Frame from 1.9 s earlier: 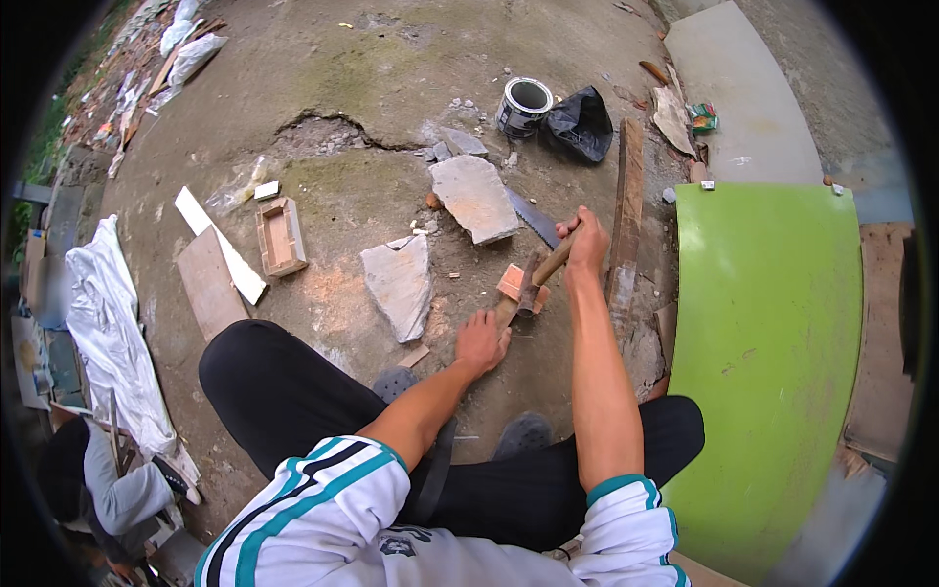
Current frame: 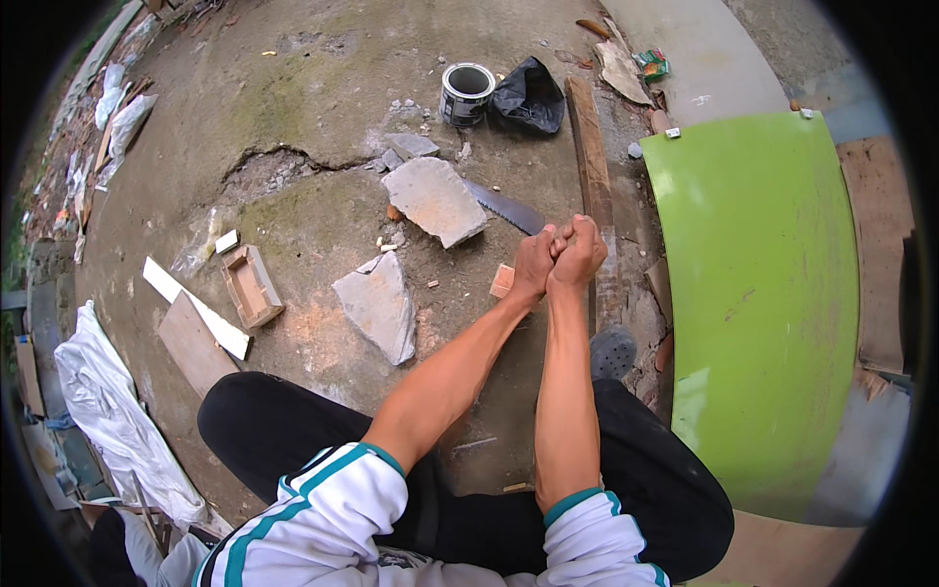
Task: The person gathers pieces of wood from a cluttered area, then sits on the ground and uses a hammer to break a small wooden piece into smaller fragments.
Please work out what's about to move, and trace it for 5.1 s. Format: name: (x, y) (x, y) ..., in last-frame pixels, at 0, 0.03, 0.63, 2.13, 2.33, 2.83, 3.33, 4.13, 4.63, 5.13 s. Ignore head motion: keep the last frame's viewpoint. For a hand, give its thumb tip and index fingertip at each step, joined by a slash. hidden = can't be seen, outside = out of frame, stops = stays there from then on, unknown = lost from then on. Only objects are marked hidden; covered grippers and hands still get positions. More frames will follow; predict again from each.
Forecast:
claw hammer with wooden handle: (556, 247) (557, 247) (560, 234) (538, 244) (543, 245) (537, 248) (540, 256) (533, 267) (529, 272) (519, 277)
long dark wooden beam: (596, 198) (596, 198) (596, 198) (623, 205) (624, 188) (619, 128) (612, 148) (587, 155) (598, 152) (539, 205)
left hand: (552, 221)/(553, 248) (551, 223)/(555, 251) (561, 230)/(560, 232) (553, 250)/(542, 253) (556, 251)/(547, 252) (552, 256)/(543, 252) (548, 265)/(543, 260) (544, 263)/(536, 270) (543, 274)/(537, 271) (535, 275)/(531, 280)
right hand: (578, 214)/(567, 231) (580, 216)/(568, 233) (580, 214)/(568, 228) (633, 304)/(655, 275) (639, 268)/(654, 243) (648, 239)/(664, 203) (636, 243)/(654, 196) (626, 240)/(642, 200) (619, 246)/(634, 201) (607, 297)/(613, 249)

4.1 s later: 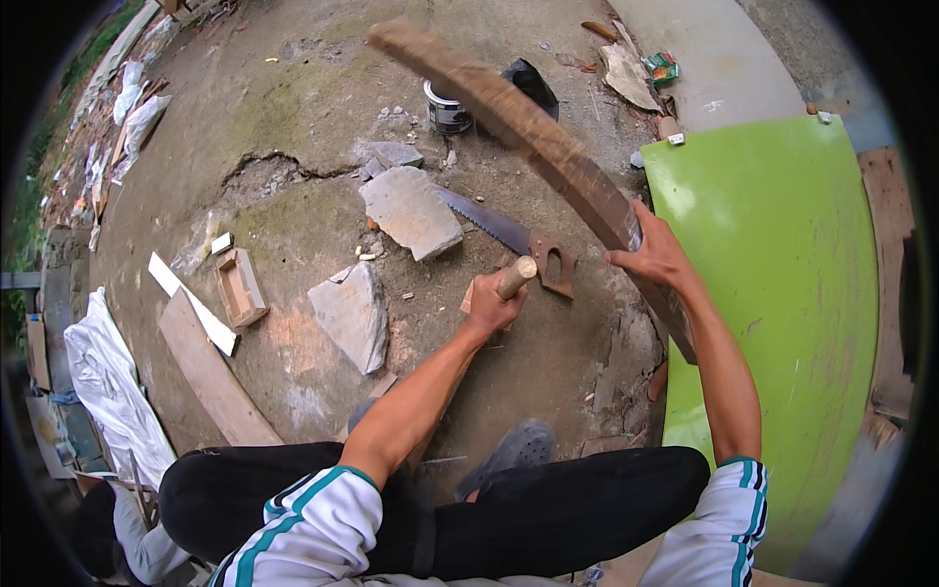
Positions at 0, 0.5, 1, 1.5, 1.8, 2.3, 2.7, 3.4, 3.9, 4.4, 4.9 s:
claw hammer with wooden handle: (508, 285) (504, 290) (493, 295) (471, 320) (416, 274) (408, 219) (376, 233) (380, 265) (513, 325) (569, 313) (559, 311)
long dark wooden beam: (565, 164) (576, 160) (504, 219) (567, 185) (592, 233) stops
narrow brown wooden plank: (449, 385) (449, 385) (449, 385) (449, 385) (449, 385) (449, 385) (449, 385) (449, 385) (449, 385) (449, 385) (477, 352)
small square wooden block: (469, 299) (469, 299) (469, 299) (469, 299) (469, 299) (469, 299) (469, 299) (469, 299) (480, 302) (491, 306) (502, 328)
left hand: (520, 282)/(512, 289) (518, 293)/(513, 290) (509, 293)/(505, 298) (493, 303)/(482, 318) (433, 256)/(429, 277) (406, 188)/(396, 218) (387, 203)/(374, 232) (404, 239)/(397, 260) (508, 336)/(511, 321) (493, 306)/(474, 274) (511, 332)/(496, 311)
right hand: (608, 258)/(631, 213) (599, 265)/(620, 215) (580, 322)/(591, 269) (577, 262)/(609, 236) (580, 272)/(612, 265) (540, 253)/(545, 213) (473, 265)/(478, 270) (507, 206)/(526, 215) (510, 303)/(505, 339) (569, 342)/(581, 345) (586, 330)/(585, 333)

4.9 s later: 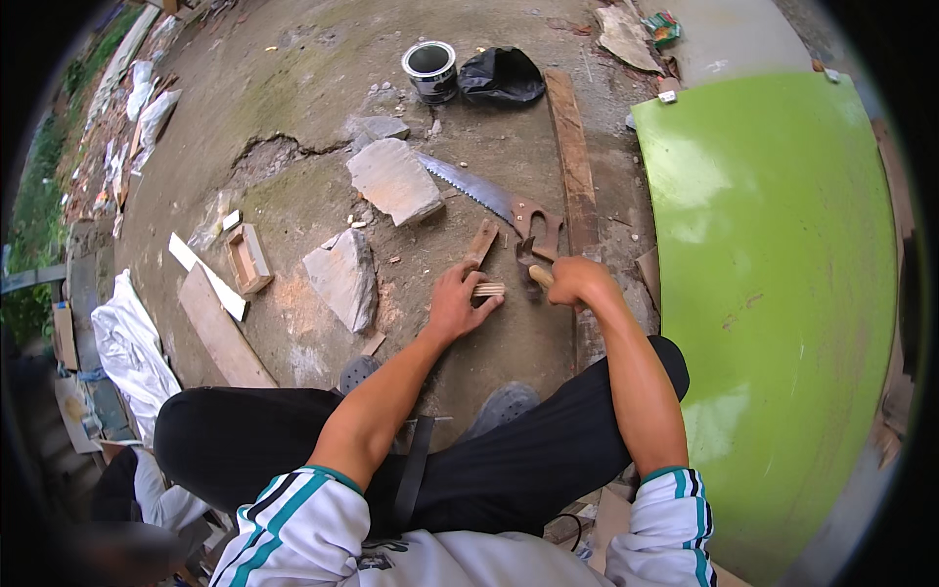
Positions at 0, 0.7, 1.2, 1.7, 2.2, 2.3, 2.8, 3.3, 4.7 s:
claw hammer with wooden handle: (540, 274) (523, 253) (535, 253) (531, 254) (529, 256) (526, 256) (527, 232) (520, 245) (489, 264)
narrow brown wooden plank: (448, 311) (441, 317) (412, 307) (406, 320) (396, 328) (394, 325) (414, 328) (411, 333) (426, 325)
small square wooden block: (487, 291) (480, 315) stops
left hand: (494, 295)/(480, 273) (448, 339)/(437, 308) (417, 316)/(428, 282) (459, 280)/(442, 256) (482, 249)/(469, 231) (472, 270)/(452, 246) (449, 320)/(426, 292) (454, 320)/(430, 295) (456, 323)/(436, 297)
right hand: (566, 295)/(568, 298) (542, 267)/(547, 269) (548, 263)/(551, 270) (542, 264)/(548, 270) (538, 268)/(550, 268) (534, 261)/(547, 264) (515, 214)/(523, 218) (513, 195)/(522, 204) (537, 247)/(523, 264)

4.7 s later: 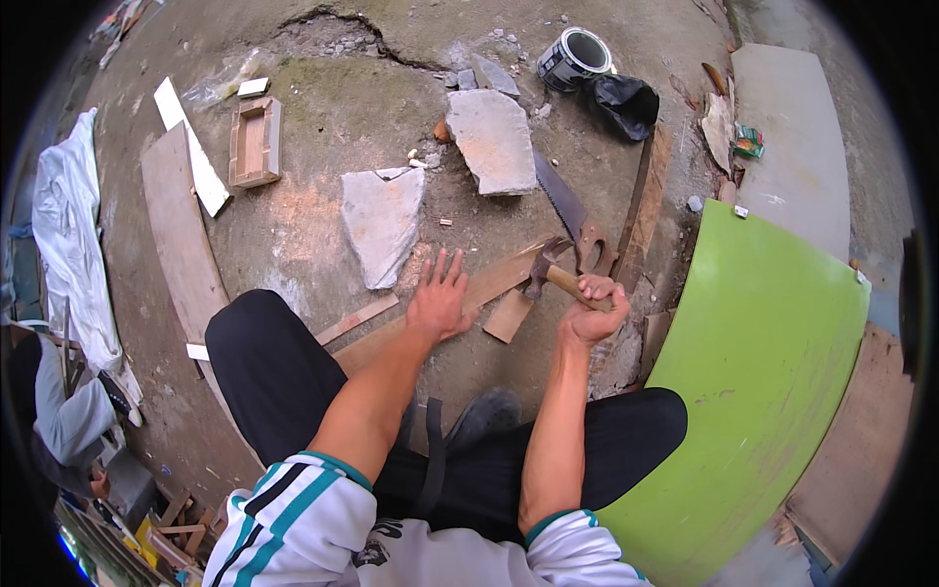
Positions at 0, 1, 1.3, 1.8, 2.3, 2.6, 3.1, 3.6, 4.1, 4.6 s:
claw hammer with wooden handle: (568, 282) (596, 234) (593, 222) (594, 223) (713, 242) (683, 296) (634, 340) (593, 340) (570, 330) (608, 324)
narrow brown wooden plank: (448, 302) (458, 295) (442, 306) (446, 303) (451, 298) (460, 289) (475, 328) stops
small pale wood fragment: hidden hidden hidden hidden hidden hidden (547, 277) (523, 273) (482, 211) (452, 38)
left hand: (474, 309)/(462, 274) (472, 308)/(463, 270) (472, 310)/(463, 271) (472, 311)/(463, 272) (474, 307)/(459, 269) (481, 298)/(460, 260) (541, 300)/(540, 282) (526, 294)/(525, 282) (487, 236)/(493, 225) (524, 116)/(458, 68)
right hand: (622, 290)/(602, 298) (651, 186)/(640, 200) (620, 148)/(618, 173) (614, 157)/(621, 188) (782, 210)/(770, 233) (775, 276)/(750, 300) (732, 309)/(695, 340) (672, 265)/(643, 300) (630, 242)/(605, 282) (662, 244)/(634, 279)

